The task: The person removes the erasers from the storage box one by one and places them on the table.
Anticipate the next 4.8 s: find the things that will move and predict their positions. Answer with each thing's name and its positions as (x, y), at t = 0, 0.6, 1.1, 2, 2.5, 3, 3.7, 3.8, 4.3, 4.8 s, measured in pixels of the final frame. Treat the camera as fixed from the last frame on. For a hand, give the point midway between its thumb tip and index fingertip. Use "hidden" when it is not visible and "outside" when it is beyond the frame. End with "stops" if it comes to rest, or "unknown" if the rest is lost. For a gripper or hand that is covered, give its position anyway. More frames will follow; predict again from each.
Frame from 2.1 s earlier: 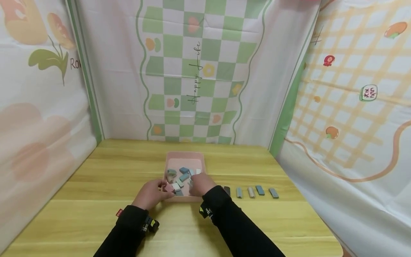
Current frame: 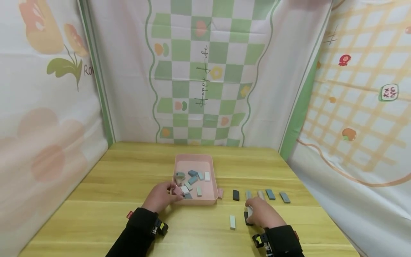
large white eraser: (250, 212) (255, 215) (259, 217) stops
pale green eraser: (199, 191) (199, 191) (196, 191) (212, 187) hidden hidden (268, 214) stops
right hand: (253, 215) (221, 193) (199, 191) (218, 190) (274, 214) unknown

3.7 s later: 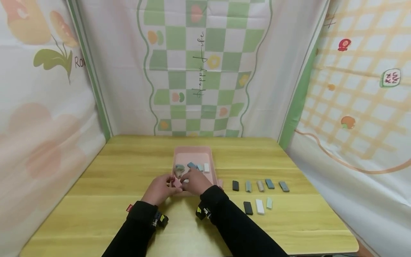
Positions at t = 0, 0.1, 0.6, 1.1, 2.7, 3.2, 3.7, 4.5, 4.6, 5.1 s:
pink eraser: (177, 183) (178, 183) hidden hidden (236, 172) stops
white eraser: (206, 168) (206, 168) (206, 168) (206, 168) hidden hidden (236, 163) (246, 170) stops
right hand: (185, 185) (183, 184) (189, 185) (231, 166) (212, 173) (211, 177) (239, 166) (253, 175) (254, 174) (243, 163)

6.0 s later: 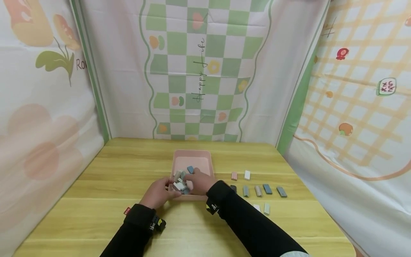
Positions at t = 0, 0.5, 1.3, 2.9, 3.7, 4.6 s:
white eraser: (180, 186) (182, 186) (186, 185) hidden (256, 174) (256, 174)
right hand: (193, 190) (186, 190) (191, 189) (251, 167) (199, 192) (200, 188)

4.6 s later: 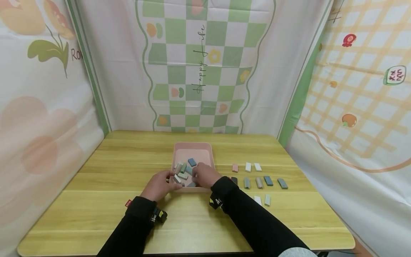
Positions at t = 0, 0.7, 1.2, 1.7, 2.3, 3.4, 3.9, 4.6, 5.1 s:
small light blue eraser: hidden (204, 170) hidden hidden (270, 169) stops
grey-blue eraser: (191, 185) (191, 185) (191, 185) (191, 185) (191, 185) (215, 153) (218, 158) (224, 167) (224, 167)
right hand: (201, 181) (213, 171) (271, 163) (271, 163) (202, 175) (217, 159) (228, 169) (211, 187) (212, 188)

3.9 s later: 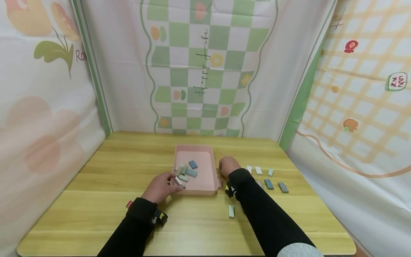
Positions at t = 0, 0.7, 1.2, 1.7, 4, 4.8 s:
grey-blue eraser: (220, 161) (225, 170) stops
left hand: (187, 185) (186, 184) (189, 177) (205, 169) (170, 156) (202, 181)
right hand: (228, 172) (211, 189) (212, 191) stops

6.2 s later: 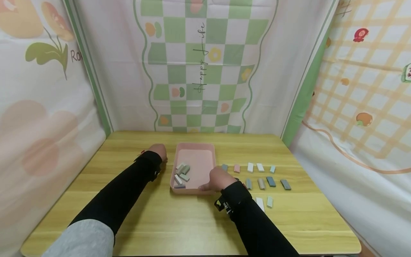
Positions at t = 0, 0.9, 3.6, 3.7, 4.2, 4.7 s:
grey-beige eraser: (180, 168) hidden hidden (170, 164) stops
left hand: (170, 157) (191, 180) (177, 161) (175, 163) (169, 173) (171, 170)

